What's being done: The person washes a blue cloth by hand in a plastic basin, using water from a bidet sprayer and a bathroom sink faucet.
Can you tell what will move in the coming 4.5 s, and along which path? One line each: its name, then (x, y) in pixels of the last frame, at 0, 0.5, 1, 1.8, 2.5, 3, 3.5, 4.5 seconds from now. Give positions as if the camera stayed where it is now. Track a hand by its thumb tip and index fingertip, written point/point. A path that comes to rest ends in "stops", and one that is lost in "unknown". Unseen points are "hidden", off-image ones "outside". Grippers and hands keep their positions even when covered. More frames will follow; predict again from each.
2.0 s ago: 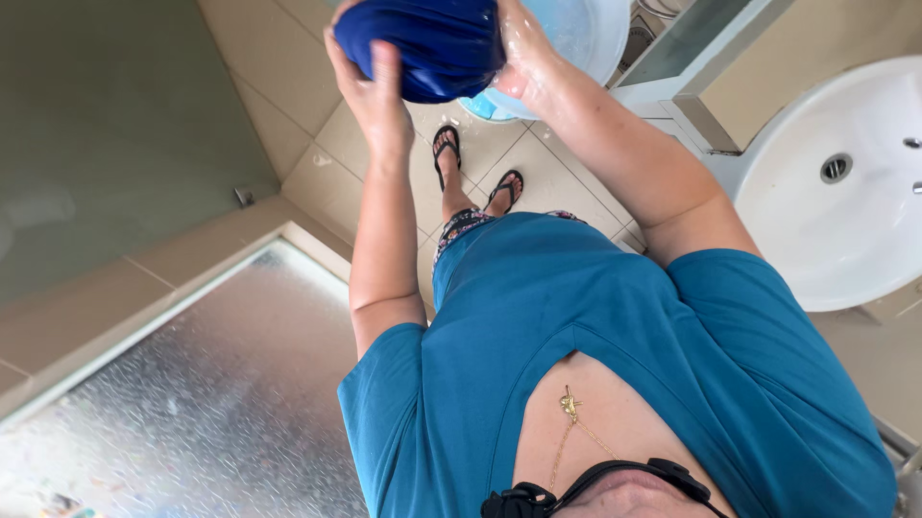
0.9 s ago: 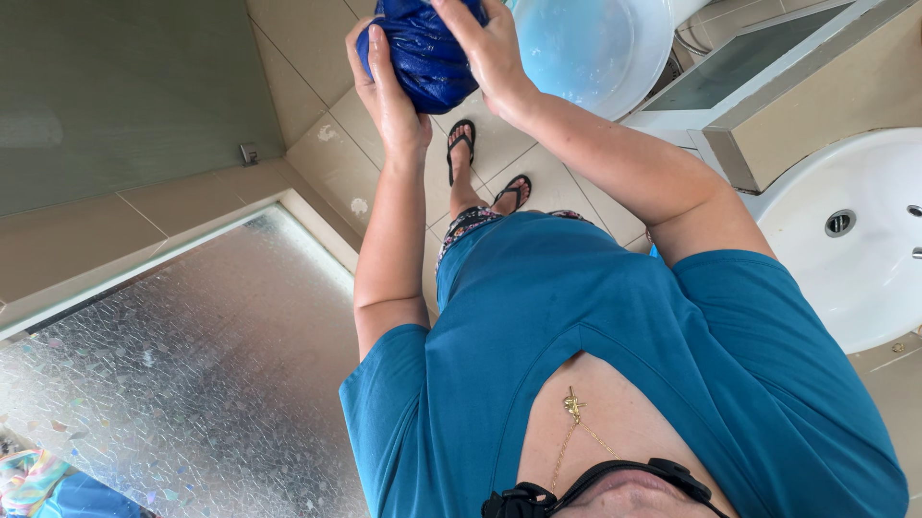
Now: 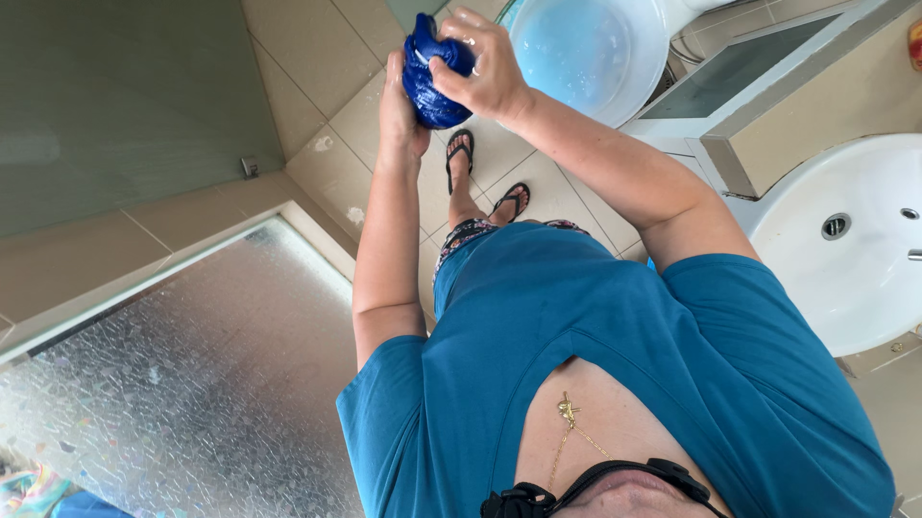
dark blue cloth: (434, 78) (438, 123) (412, 160) (387, 170) (382, 172) (377, 156) (385, 134) (450, 111)
translucent white plastic basin: (588, 52) (588, 52) (595, 43) (560, 28) (537, 70) (599, 95) (636, 110) (574, 75)
left hand: (394, 52)/(421, 46) (403, 95)/(413, 97) (396, 126)/(391, 137) (365, 143)/(361, 152) (363, 143)/(360, 155) (379, 122)/(369, 131) (390, 101)/(382, 107) (463, 87)/(451, 85)
right hand: (435, 68)/(443, 51) (468, 99)/(464, 94) (601, 110)/(625, 126) (626, 45)/(647, 3) (568, 71)/(568, 21) (599, 138)/(579, 114) (640, 164)/(620, 136) (602, 134)/(616, 139)

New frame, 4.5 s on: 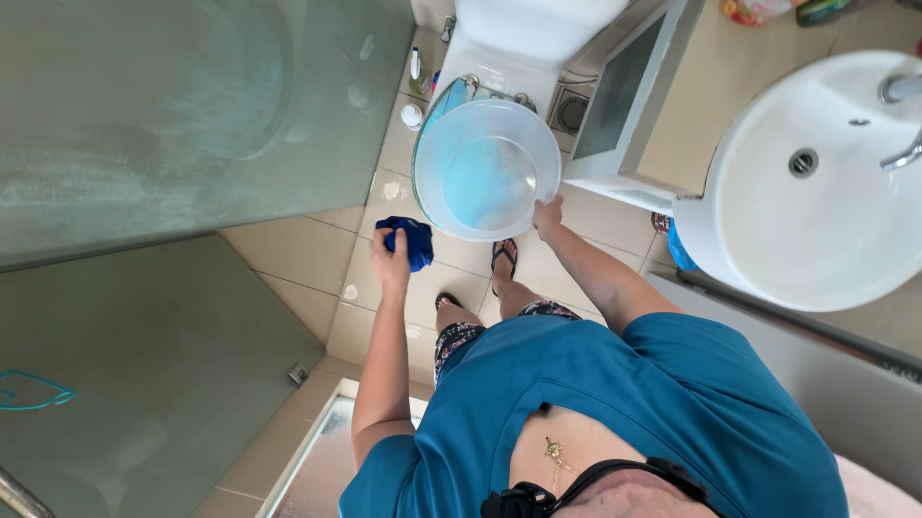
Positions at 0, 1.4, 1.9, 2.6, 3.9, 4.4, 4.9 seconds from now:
dark blue cloth: (409, 242) (438, 169) (420, 154) (420, 154) (416, 155) stops
translucent white plastic basin: (487, 170) (424, 162) stops
white bidet sprayer: hidden outside outside (479, 157) (449, 177) stops
left hand: (401, 230)/(392, 232) (416, 176)/(412, 170) (432, 181)/(431, 177) (418, 172)/(416, 169) (415, 167)/(410, 159) stops
right hand: (535, 198)/(550, 194) outside outside (471, 183)/(482, 159) (442, 200)/(467, 177) stops

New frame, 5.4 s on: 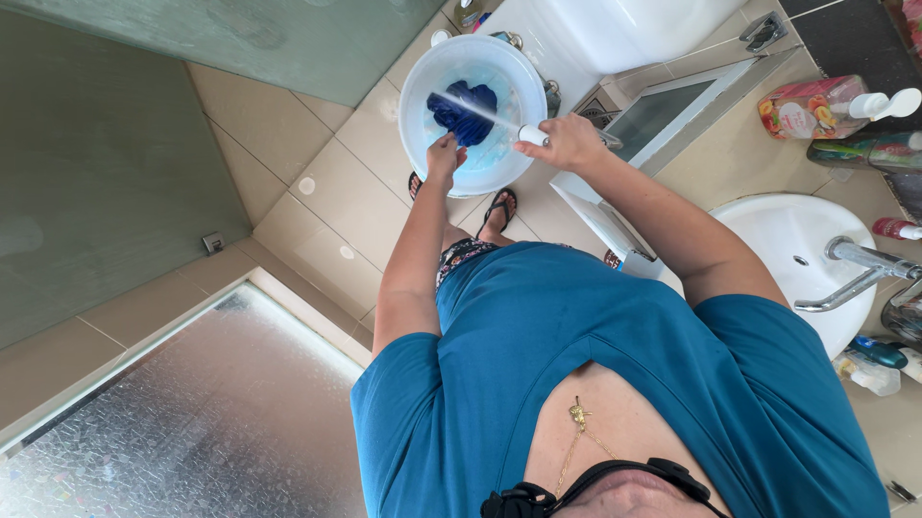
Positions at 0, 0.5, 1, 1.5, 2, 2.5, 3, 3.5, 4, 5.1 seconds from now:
white bidet sprayer: (534, 137) (554, 132) (532, 139) (524, 124) (533, 111) (515, 135) (525, 135) (517, 134) (513, 140) (523, 133)
left hand: (455, 135)/(455, 129) (441, 146)/(442, 137) (440, 148)/(443, 140) (445, 148)/(448, 139) (454, 149)/(455, 140) (543, 151)/(543, 140) (559, 167)/(554, 167) (467, 143)/(467, 136) (469, 130)/(474, 125) (474, 123)/(471, 113)
right hand: (516, 151)/(546, 142) (537, 145)/(568, 141) (516, 154)/(545, 145) (505, 139)/(538, 133) (516, 120)/(538, 119) (530, 130)/(517, 128) (537, 129)/(534, 148) (508, 139)/(530, 140) (500, 146)/(529, 146) (510, 142)/(541, 142)

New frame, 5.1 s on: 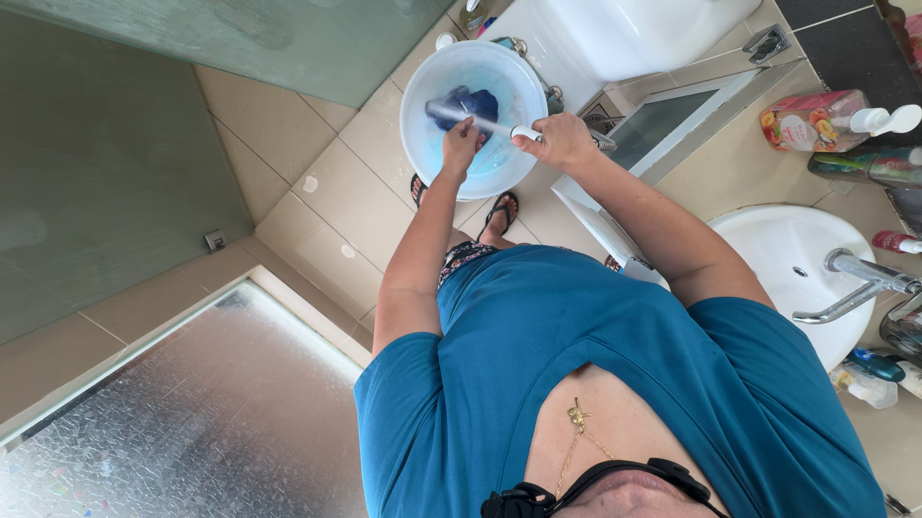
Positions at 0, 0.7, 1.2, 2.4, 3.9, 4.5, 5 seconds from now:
white bidet sprayer: (526, 135) (541, 122) (538, 125) (530, 138) (565, 111) (545, 132) (540, 134)
left hand: (477, 126)/(474, 116) (476, 131)/(475, 121) (466, 136)/(465, 126) (464, 138)/(464, 130) (464, 143)/(463, 135) (462, 142)/(461, 135) (471, 137)/(471, 129)
right hand: (513, 144)/(543, 145) (526, 129)/(553, 131) (522, 132)/(555, 133) (515, 146)/(547, 147) (549, 112)/(581, 122) (528, 136)/(564, 142) (523, 140)/(555, 139)

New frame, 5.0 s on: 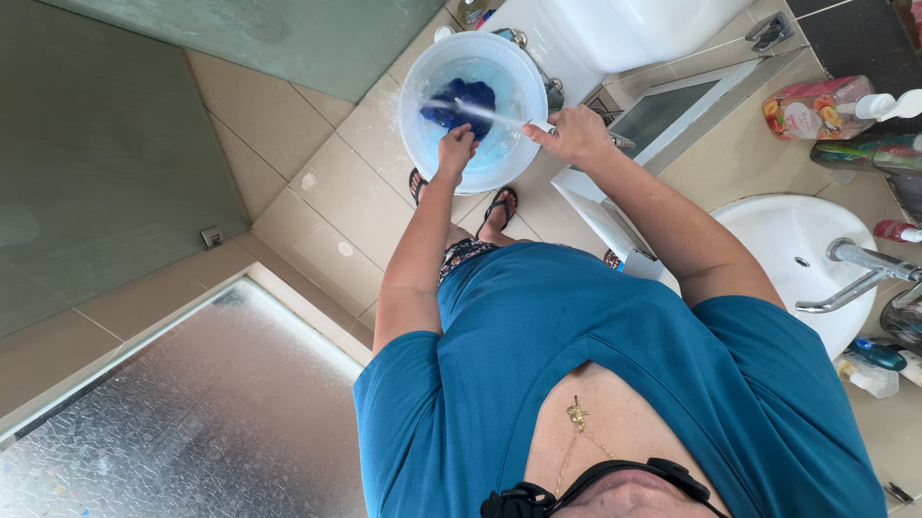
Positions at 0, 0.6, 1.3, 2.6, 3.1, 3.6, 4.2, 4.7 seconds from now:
dark blue cloth: (461, 109) (470, 112) (498, 117) (494, 125) (465, 129) stops
white bidet sprayer: (540, 128) (531, 133) (518, 147) (507, 156) (512, 169) (514, 171) stops
left hand: (472, 131)/(472, 123) (477, 133)/(477, 123) (479, 130)/(480, 123) (479, 136)/(476, 127) (481, 155)/(475, 146) stops
right hand: (523, 133)/(556, 132) (514, 140)/(548, 139) (493, 152)/(529, 169) (486, 166)/(524, 180) (492, 178)/(529, 181) (496, 179)/(534, 181) stops

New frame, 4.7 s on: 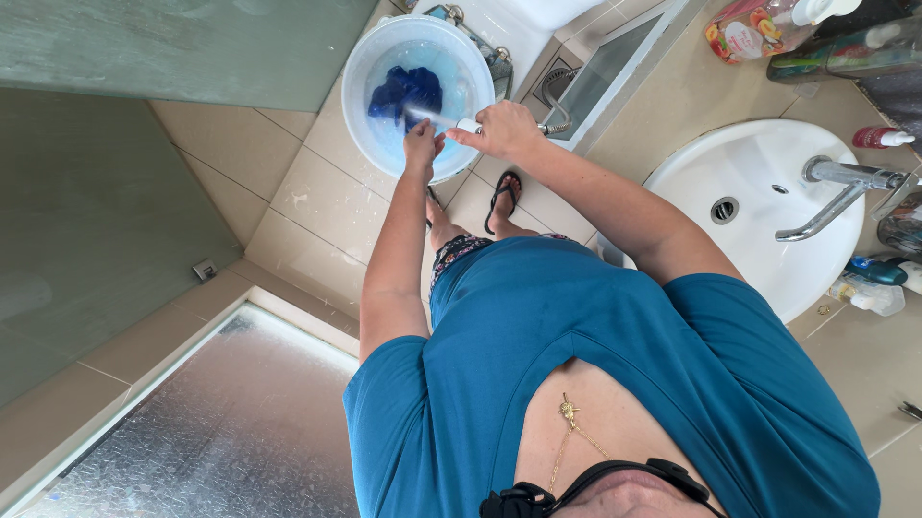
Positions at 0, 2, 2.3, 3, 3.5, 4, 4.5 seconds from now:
dark blue cloth: (406, 95) (449, 41) (449, 41) (449, 41) (449, 41) (449, 41) (485, 80)
translucent white plastic basin: (418, 99) (418, 99) (418, 99) (418, 99) (418, 99) (393, 129) (401, 129)
white bidet sprayer: (468, 127) hidden outside outside outside hidden hidden
left hand: (433, 124)/(430, 115) (422, 135)/(424, 128) (420, 134)/(424, 127) (409, 136)/(413, 130) (383, 129)/(362, 118) (339, 151)/(313, 126) (333, 139)/(318, 119)

